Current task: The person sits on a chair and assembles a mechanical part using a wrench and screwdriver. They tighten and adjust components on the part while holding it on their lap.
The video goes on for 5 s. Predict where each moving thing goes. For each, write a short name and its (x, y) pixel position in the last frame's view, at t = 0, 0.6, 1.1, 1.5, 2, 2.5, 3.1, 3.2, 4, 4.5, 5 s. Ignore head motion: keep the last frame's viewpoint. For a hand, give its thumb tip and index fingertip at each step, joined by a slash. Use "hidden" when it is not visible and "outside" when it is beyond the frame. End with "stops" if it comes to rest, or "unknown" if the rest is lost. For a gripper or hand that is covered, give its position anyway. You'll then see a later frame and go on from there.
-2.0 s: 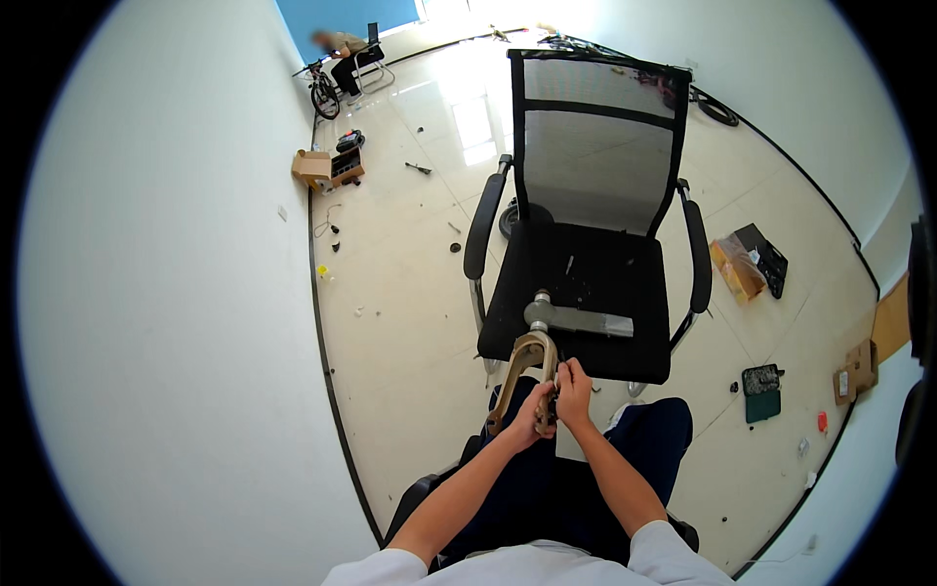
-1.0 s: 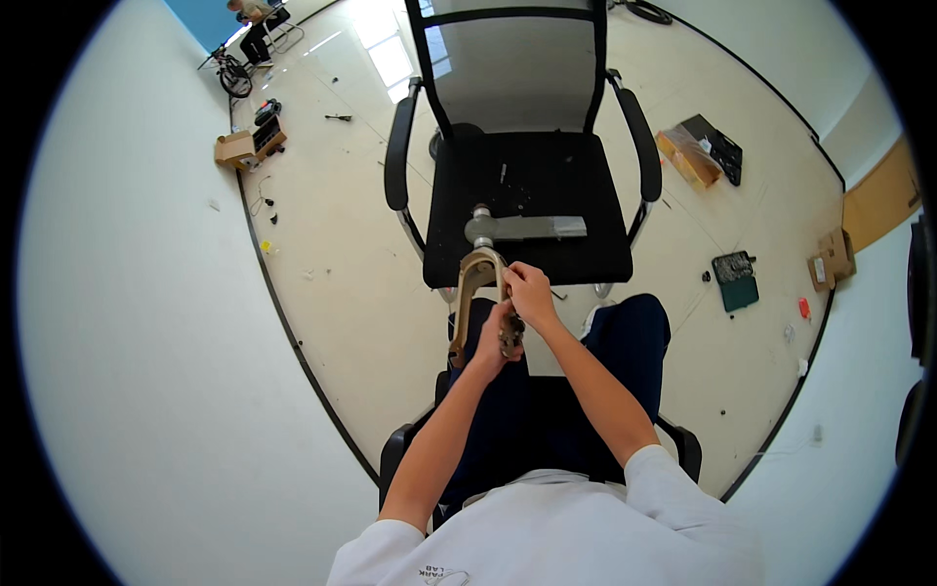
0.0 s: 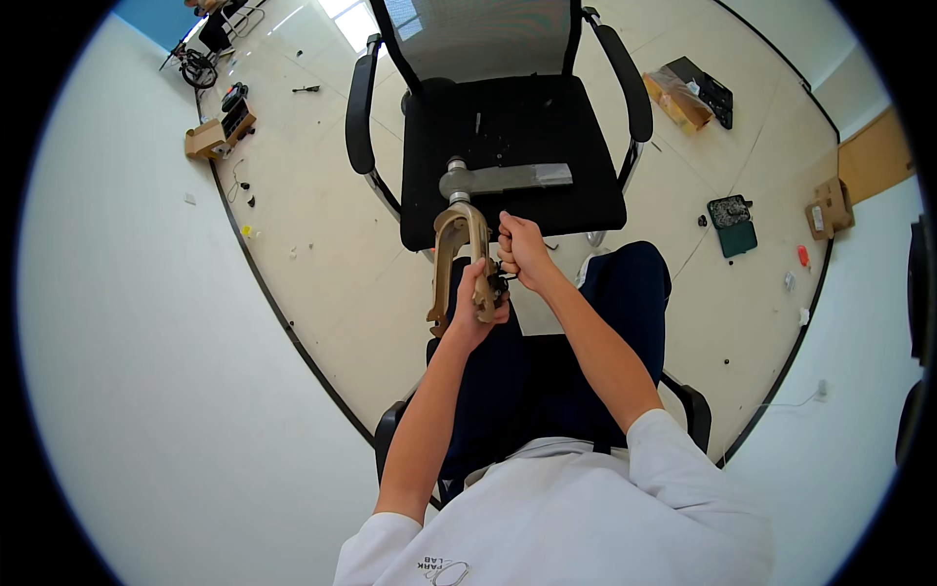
left hand: (480, 261)/(501, 280) (479, 260)/(502, 278) (474, 258)/(497, 276) (459, 260)/(484, 270) (463, 267)/(485, 280) (478, 264)/(500, 281) (480, 257)/(499, 274) (479, 258)/(499, 277) (490, 263)/(499, 287) (470, 260)/(501, 276) (500, 281)/(495, 291)
right hand: (505, 212)/(512, 234) (504, 214)/(510, 235) (477, 221)/(479, 240) (465, 322)/(486, 314) (450, 260)/(462, 276) (492, 209)/(492, 236) (470, 200)/(479, 226) (470, 206)/(480, 230) (497, 212)/(509, 224) (474, 301)/(491, 312) (509, 216)/(529, 232)

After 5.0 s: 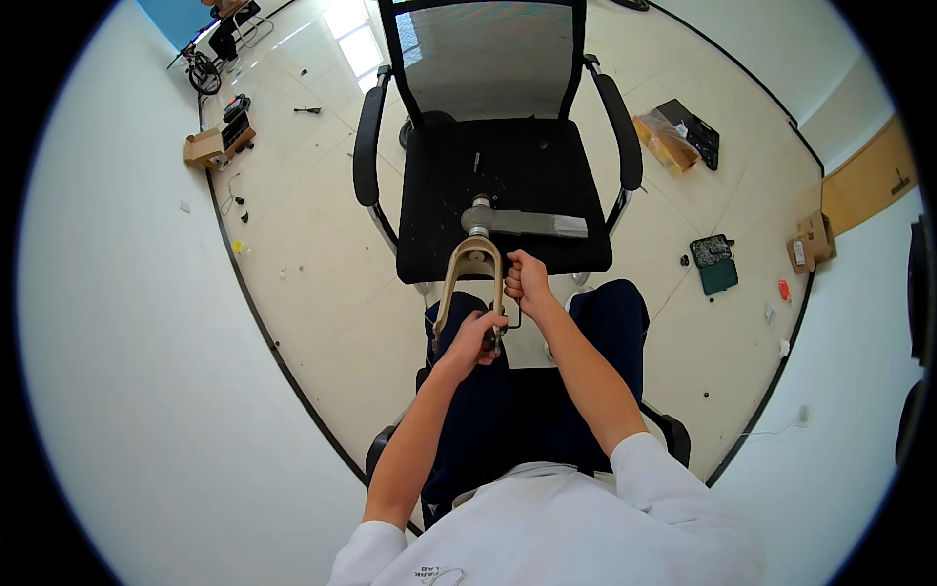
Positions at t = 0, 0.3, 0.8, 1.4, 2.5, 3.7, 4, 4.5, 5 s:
bronze scooter fork assembly with grey neck: (477, 248) (464, 246) (461, 247) (463, 247) (463, 240) (443, 242) (452, 242) (462, 247) (458, 249)
black L-shaped hex key: (518, 305) (496, 293) (496, 296) (497, 299) hidden (486, 277) (501, 293) (503, 283) (506, 284)
left hand: (502, 314)/(496, 323) (460, 296)/(477, 310) (448, 298)/(464, 305) (478, 332)/(462, 304) (455, 301)/(462, 306) (429, 286)/(442, 303) (447, 290)/(455, 305) (457, 289)/(466, 305) (467, 292)/(473, 303)
right hand: (510, 253)/(529, 268) (489, 241)/(506, 258) (483, 242)/(496, 260) (492, 246)/(507, 265) (456, 319)/(472, 333) (465, 208)/(485, 228) (504, 235)/(519, 258) (495, 227)/(505, 244) (473, 224)/(480, 241)

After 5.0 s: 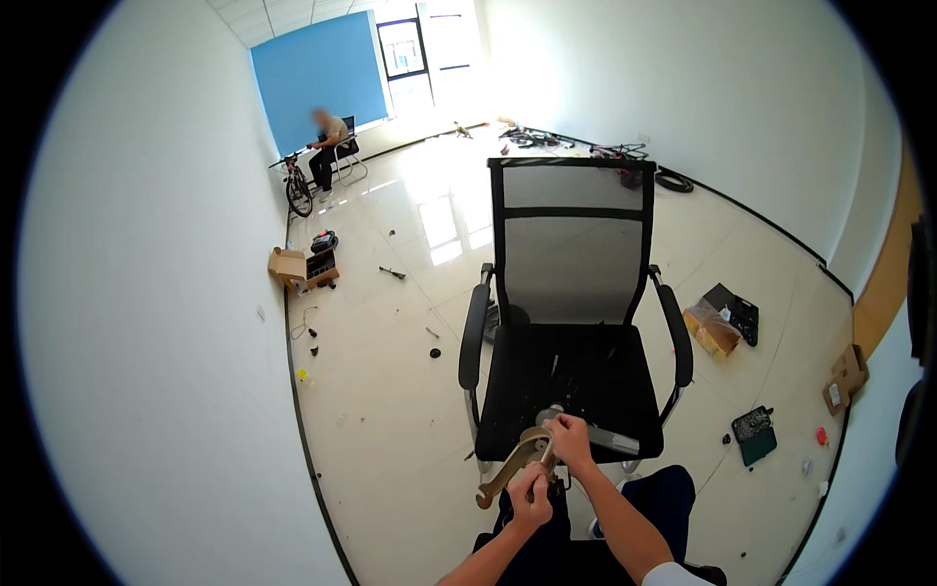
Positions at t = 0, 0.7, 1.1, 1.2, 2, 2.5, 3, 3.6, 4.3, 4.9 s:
left hand: (540, 474)/(543, 483) (565, 485)/(560, 491) (546, 471)/(548, 477) (542, 479)/(542, 485) (541, 473)/(540, 480) (547, 470)/(549, 477) (540, 472)/(541, 480) (527, 467)/(530, 475) (550, 476)/(546, 486) (564, 470)/(545, 444)
right hand: (548, 419)/(551, 434) (566, 441)/(571, 455) (549, 447)/(560, 465) (546, 441)/(553, 461) (567, 425)/(578, 444) (552, 438)/(555, 466) (571, 428)/(581, 445) (519, 516)/(536, 519) (564, 419)/(570, 438) (576, 421)/(590, 443)

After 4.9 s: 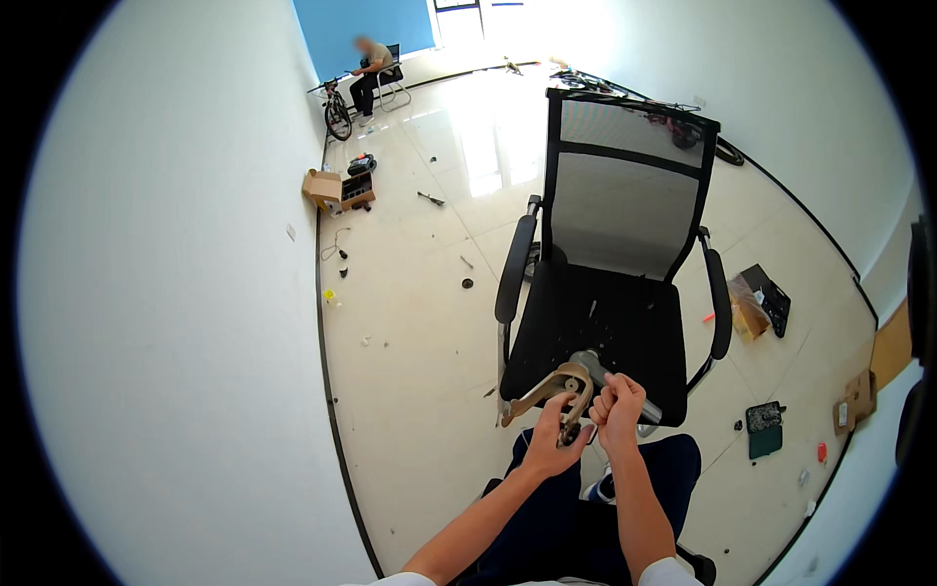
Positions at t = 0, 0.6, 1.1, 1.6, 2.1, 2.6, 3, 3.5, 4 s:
bronze scooter fork assembly with grey neck: (572, 378) (574, 386) (561, 395) (563, 390) (571, 385) (576, 386) (570, 387) stops
black L-shaped hex key: (594, 434) hidden hidden (580, 437) (582, 439) (583, 441) (582, 439) (581, 437) (572, 443)
left hand: (588, 424)/(574, 393) (584, 437)/(582, 428) (561, 445)/(561, 445) (553, 445)/(554, 437) (551, 445)/(553, 438) (565, 444)/(565, 432) (547, 439)/(552, 433) (559, 440)/(560, 431) (549, 437)/(550, 432)
right hand: (610, 374)/(621, 399) (601, 393)/(609, 410) (570, 389)/(569, 406) (586, 383)/(593, 400) (533, 451)/(538, 460) (598, 394)/(604, 412) (511, 481)/(523, 485) (603, 385)/(607, 401) (590, 398)/(590, 412)

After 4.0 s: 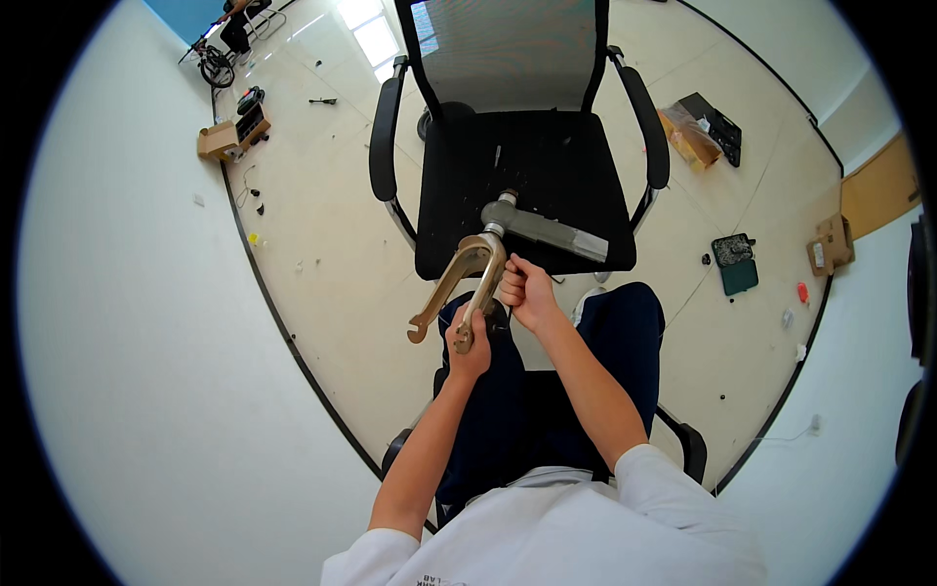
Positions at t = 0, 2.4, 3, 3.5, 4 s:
right hand: (515, 255)/(519, 271) (518, 244)/(530, 265) (440, 349)/(456, 362) (513, 248)/(512, 268) (469, 288)/(480, 309)

